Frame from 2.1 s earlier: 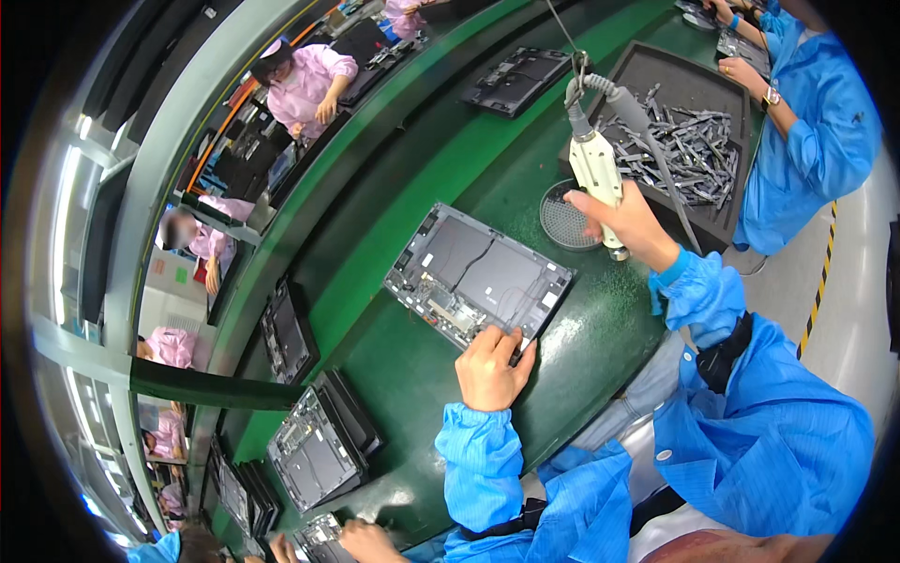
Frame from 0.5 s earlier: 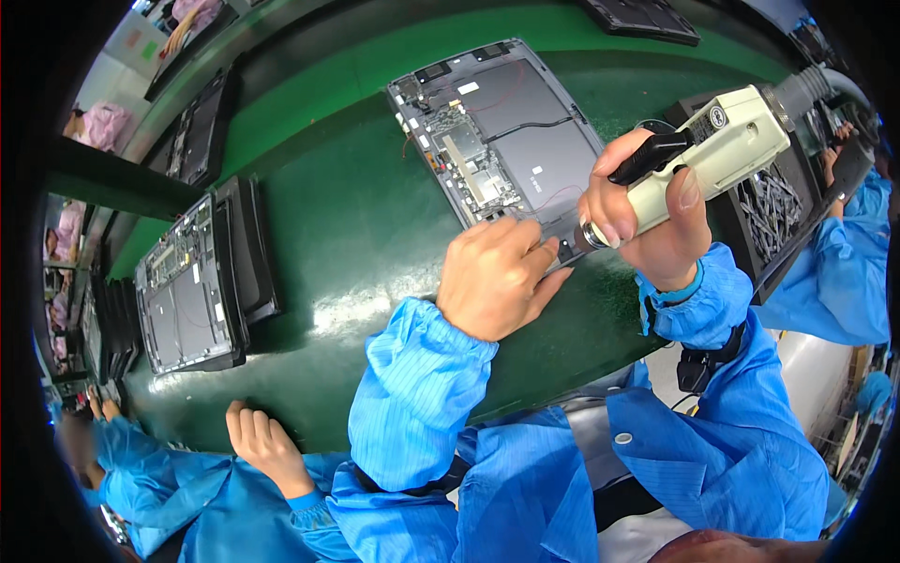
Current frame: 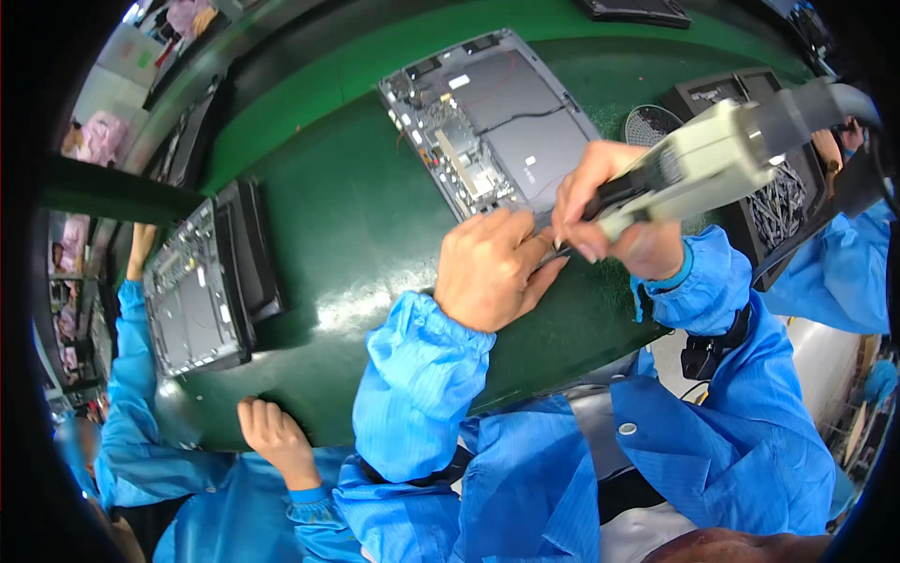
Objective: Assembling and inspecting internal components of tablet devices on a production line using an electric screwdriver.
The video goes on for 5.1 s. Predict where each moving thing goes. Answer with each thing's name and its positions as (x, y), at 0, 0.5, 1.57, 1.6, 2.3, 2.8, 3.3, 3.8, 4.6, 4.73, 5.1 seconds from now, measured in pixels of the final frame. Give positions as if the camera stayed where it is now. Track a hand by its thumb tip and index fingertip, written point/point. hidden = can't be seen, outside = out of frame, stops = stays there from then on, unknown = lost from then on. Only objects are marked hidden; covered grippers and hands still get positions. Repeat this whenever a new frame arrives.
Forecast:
cream electric screwdriver: (689, 169) (757, 88) (727, 81) (726, 81) (730, 85) (684, 169) (693, 167) (686, 166) (659, 182) (649, 194) (653, 181)
left hand: (550, 266)/(542, 247) (541, 274)/(545, 245) (469, 212)/(464, 212) (468, 211)/(463, 211) (460, 205)/(412, 175) (486, 186)/(435, 160) (551, 257)/(544, 238) (551, 252)/(545, 242) (488, 211)/(479, 197) (487, 210)/(479, 197) (490, 204)/(480, 193)
right hand: (631, 238)/(572, 198) (703, 68)/(677, 75) (689, 58)/(664, 64) (688, 57)/(664, 65) (708, 59)/(676, 64) (716, 174)/(582, 151) (741, 163)/(611, 143) (733, 170)/(609, 156) (684, 199)/(567, 180) (661, 221)/(559, 197) (604, 227)/(537, 185)

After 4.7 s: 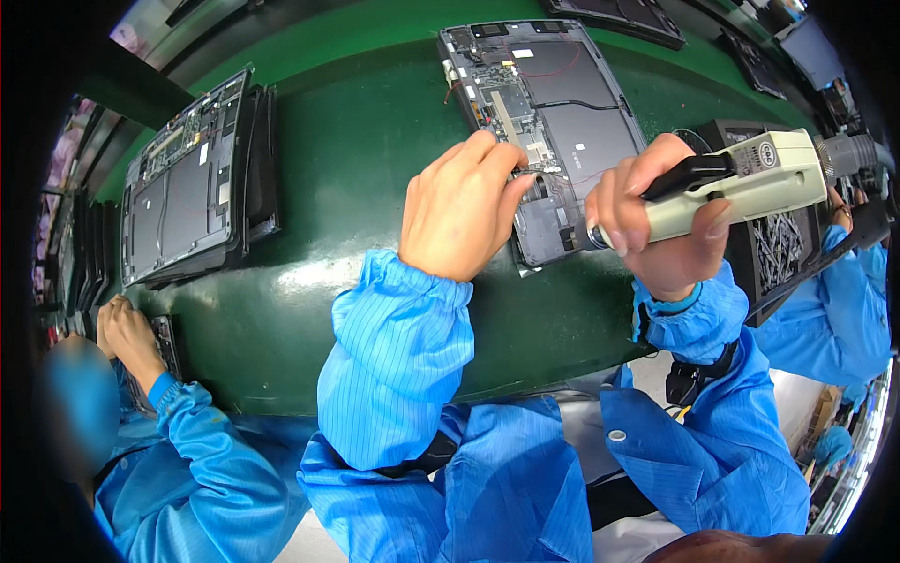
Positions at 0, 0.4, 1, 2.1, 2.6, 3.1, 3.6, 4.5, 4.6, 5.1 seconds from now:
cream electric screwdriver: (731, 187) (735, 180) (780, 205) stops
open gray tablet chassis: (546, 135) (546, 135) (549, 130) outside outside (320, 7) stops
open gray tablet chassis: (619, 15) (619, 15) (619, 15) (619, 15) (619, 15) (526, 1) (534, 100) (541, 143) stops
small black component: hidden hidden hidden hidden hidden hidden (531, 99) (566, 188) (549, 201) (512, 203)
left hand: (520, 180)/(516, 164) (523, 175)/(517, 160) (507, 178)/(464, 115) (365, 113)/(358, 112) (387, 22)/(375, 32) (471, 7)/(427, 19) (570, 193)/(546, 200) (502, 170)/(488, 175) (540, 204)/(528, 197) (512, 206)/(513, 183)
right hand: (732, 216)/(627, 173) (682, 208)/(599, 159) (675, 251)/(712, 218) (478, 64)/(491, 44) (522, 152)/(513, 124) (513, 149)/(506, 130) (583, 96)/(602, 81) (562, 211)/(582, 190) (554, 219)/(577, 197) (591, 271)/(596, 257)

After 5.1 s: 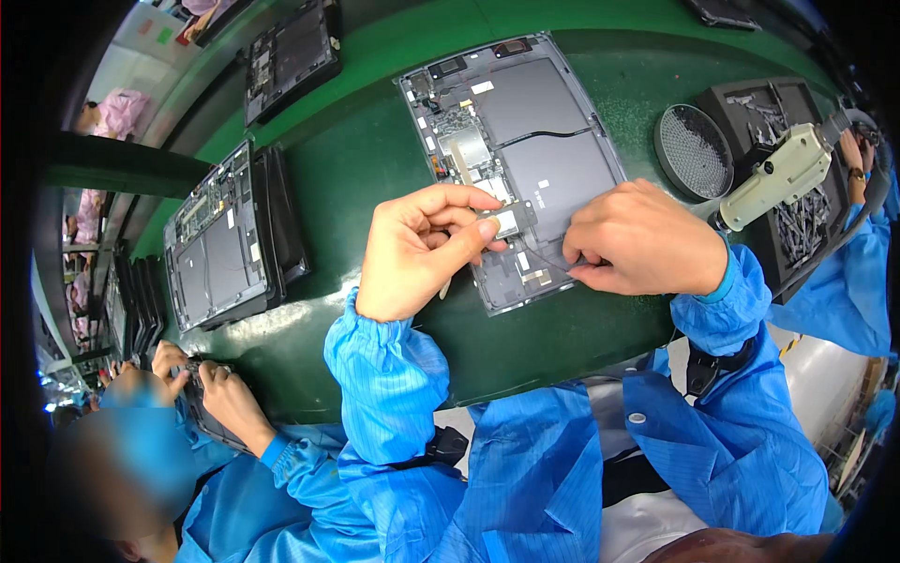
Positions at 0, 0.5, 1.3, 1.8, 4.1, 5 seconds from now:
cream electric screwdriver: (776, 177) (776, 177) (776, 177) (776, 177) (710, 189) (731, 138)
small black component: (495, 218) (483, 217) (540, 281) (537, 263) (566, 265) hidden
left hand: (492, 224)/(492, 200) (486, 222)/(488, 202) (509, 246)/(504, 238) (515, 267)/(522, 255) (545, 264)/(551, 226) (525, 260)/(531, 231)
right hand: (586, 267)/(589, 254) (585, 240)/(595, 233) (560, 274)/(556, 265) (572, 279)/(569, 269) (718, 217)/(577, 184) (673, 169)/(639, 103)

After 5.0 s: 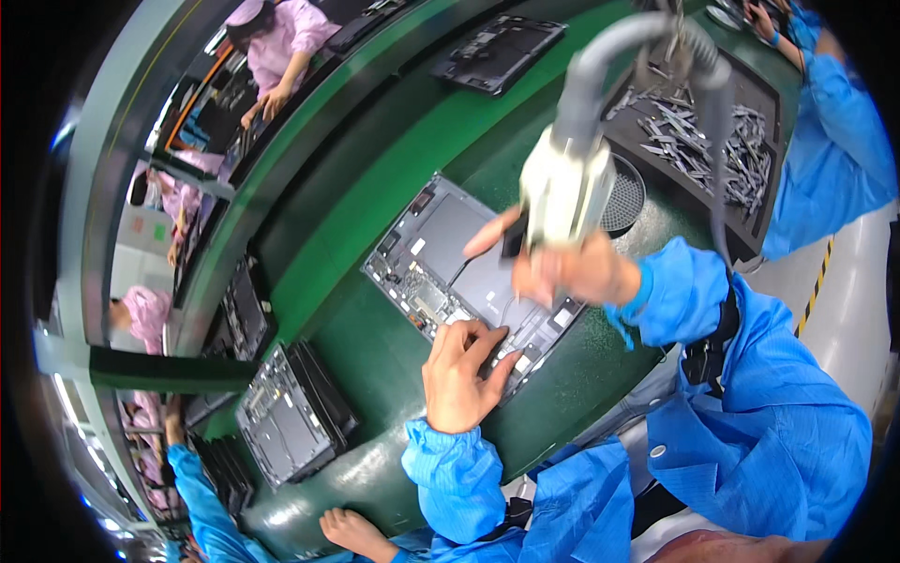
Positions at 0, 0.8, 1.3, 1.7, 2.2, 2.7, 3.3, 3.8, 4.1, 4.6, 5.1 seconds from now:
cream electric screwdriver: (562, 204) (585, 112) (615, 101) (524, 319) (497, 354) (483, 388) (658, 175) (640, 182) stops
open gray tablet chassis: (471, 279) (471, 279) (471, 279) (471, 279) (471, 279) (471, 279) (471, 279) (482, 268) (481, 259) (356, 176) (315, 215)
left hand: (507, 359)/(499, 337) (454, 332)/(451, 329) (465, 314)/(461, 317) (470, 307)/(464, 308) (476, 307)/(470, 309) (472, 304)/(466, 305) (507, 320)/(467, 296) (485, 344)/(414, 313) (462, 326)/(461, 352) (370, 309)/(383, 312) (427, 267)/(426, 274)
right hand: (522, 269)/(490, 228) (543, 118)/(535, 133) (591, 89)/(557, 104) (568, 305)/(473, 309) (538, 347)/(471, 346) (505, 400)/(481, 372) (641, 159)/(606, 158) (608, 283)/(607, 230) (559, 272)/(550, 262) (382, 181)/(393, 178) (472, 254)/(459, 229)

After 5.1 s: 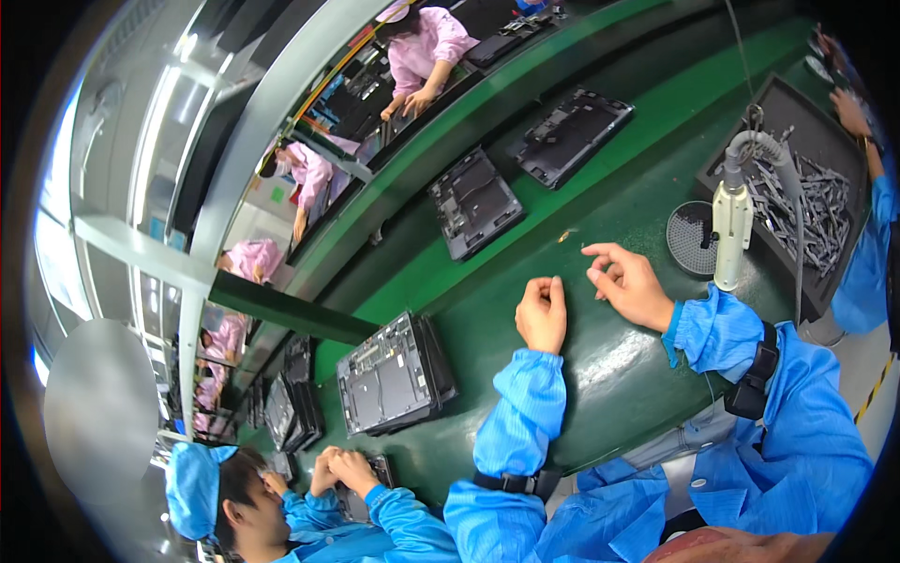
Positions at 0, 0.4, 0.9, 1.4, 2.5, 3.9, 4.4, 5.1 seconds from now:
open gray tablet chassis: (574, 137) (571, 137) (572, 132) (601, 226) (590, 302) stops
small black component: hidden hidden hidden (585, 244) (601, 332) (601, 333) (602, 343) (601, 372)
left hand: (552, 278)/(550, 285) (545, 203)/(540, 191) (551, 192)/(554, 178) (628, 318)/(625, 299) (544, 320)/(538, 334) (592, 345)/(592, 335) (588, 353)/(592, 347) (589, 381)/(592, 357)
right hand: (592, 274)/(586, 251) (589, 283)/(584, 266) (597, 259)/(598, 239) (624, 223)/(631, 191) (619, 357)/(607, 339) (635, 344)/(623, 339) (633, 359)/(625, 348) (616, 365)/(611, 355)

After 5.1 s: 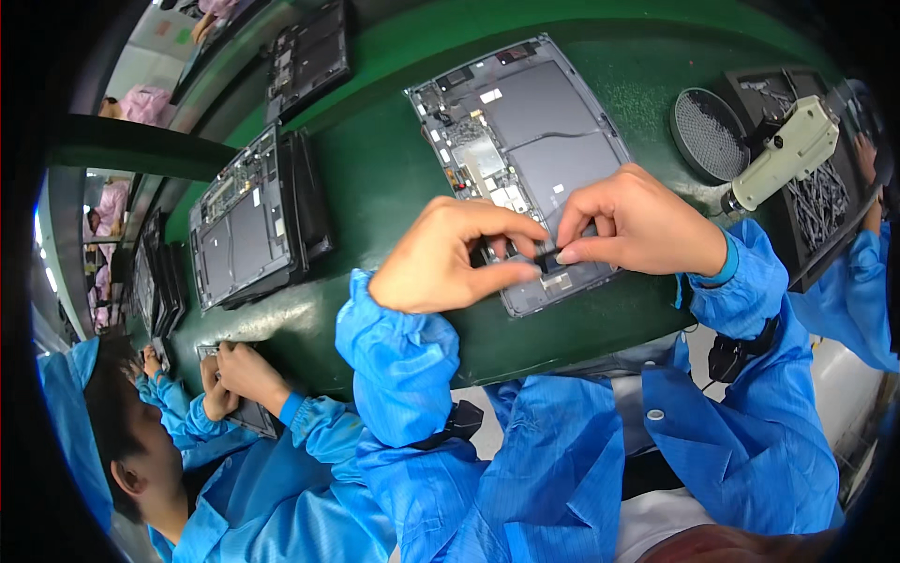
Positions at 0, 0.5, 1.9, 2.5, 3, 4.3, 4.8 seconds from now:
cream electric screwdriver: (785, 155) (785, 155) (820, 96) (766, 85) (765, 95) (705, 171) (715, 174)
left hand: (528, 270)/(538, 236) (534, 255)/(540, 243) (562, 265)/(563, 236) (553, 264)/(564, 235) (558, 265)/(565, 237) (595, 258)/(593, 230) (589, 247)/(592, 236)
right hand: (572, 257)/(566, 240) (583, 276)/(579, 266) (797, 56)/(755, 55) (730, 58)/(708, 84) (726, 60)/(699, 73) (798, 187)/(653, 157) (808, 186)/(672, 158)

